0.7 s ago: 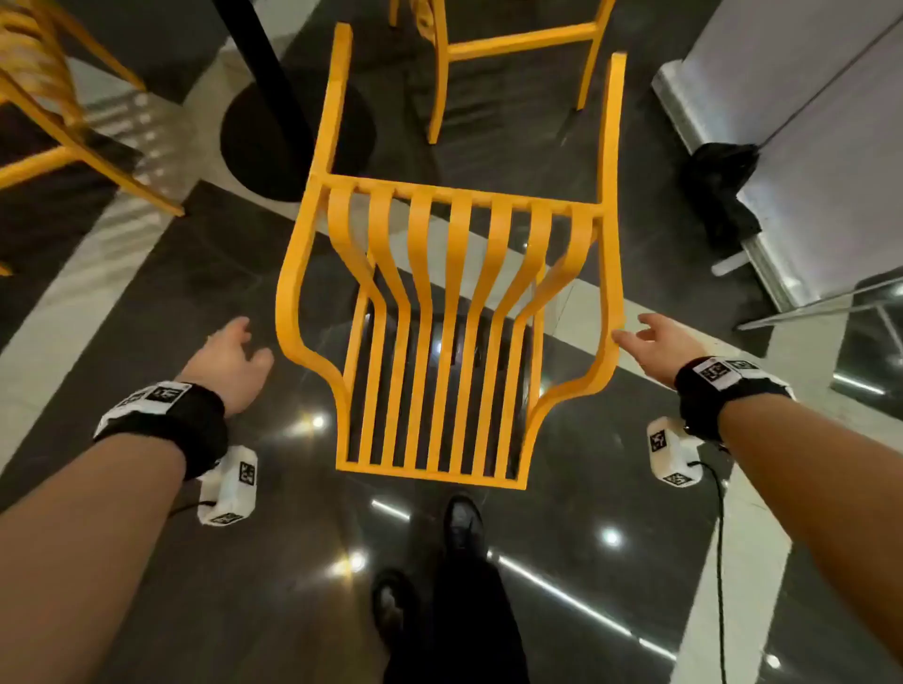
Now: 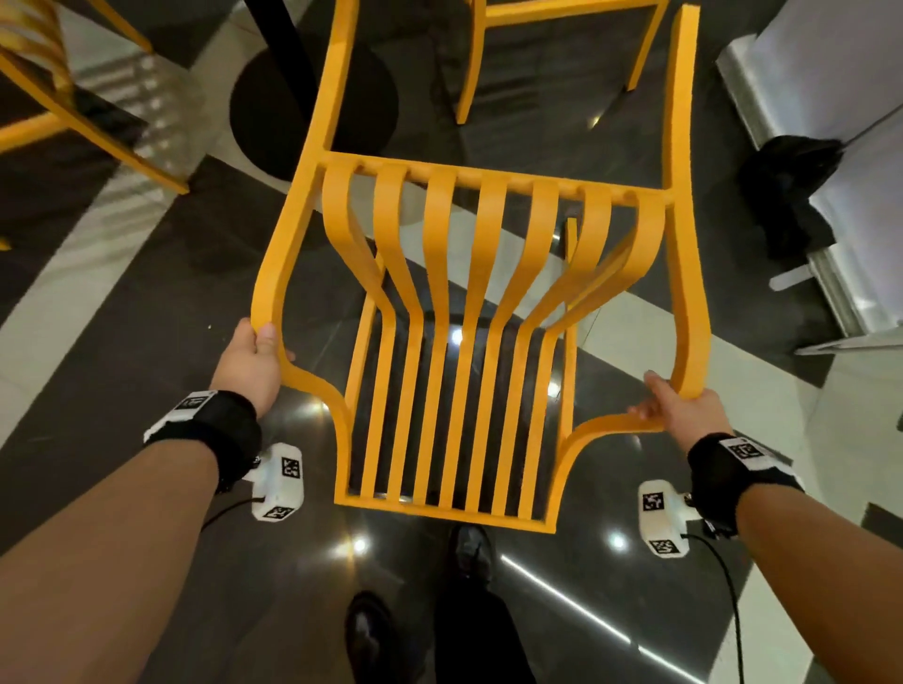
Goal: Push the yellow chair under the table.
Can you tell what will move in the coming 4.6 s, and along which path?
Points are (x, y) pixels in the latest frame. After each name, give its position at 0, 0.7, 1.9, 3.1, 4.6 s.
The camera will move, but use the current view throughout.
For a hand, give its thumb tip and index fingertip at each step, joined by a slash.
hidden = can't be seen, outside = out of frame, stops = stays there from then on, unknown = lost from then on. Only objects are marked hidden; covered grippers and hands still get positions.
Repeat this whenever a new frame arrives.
yellow slatted armchair: (468, 317) (312, 447) (338, 413) (270, 295) (236, 131)
left hand: (265, 324)/(277, 339) outside outside outside outside
right hand: (645, 374)/(643, 412) (518, 320)/(525, 327) (474, 280)/(538, 266) (381, 529)/(411, 449) (305, 22)/(342, 37)

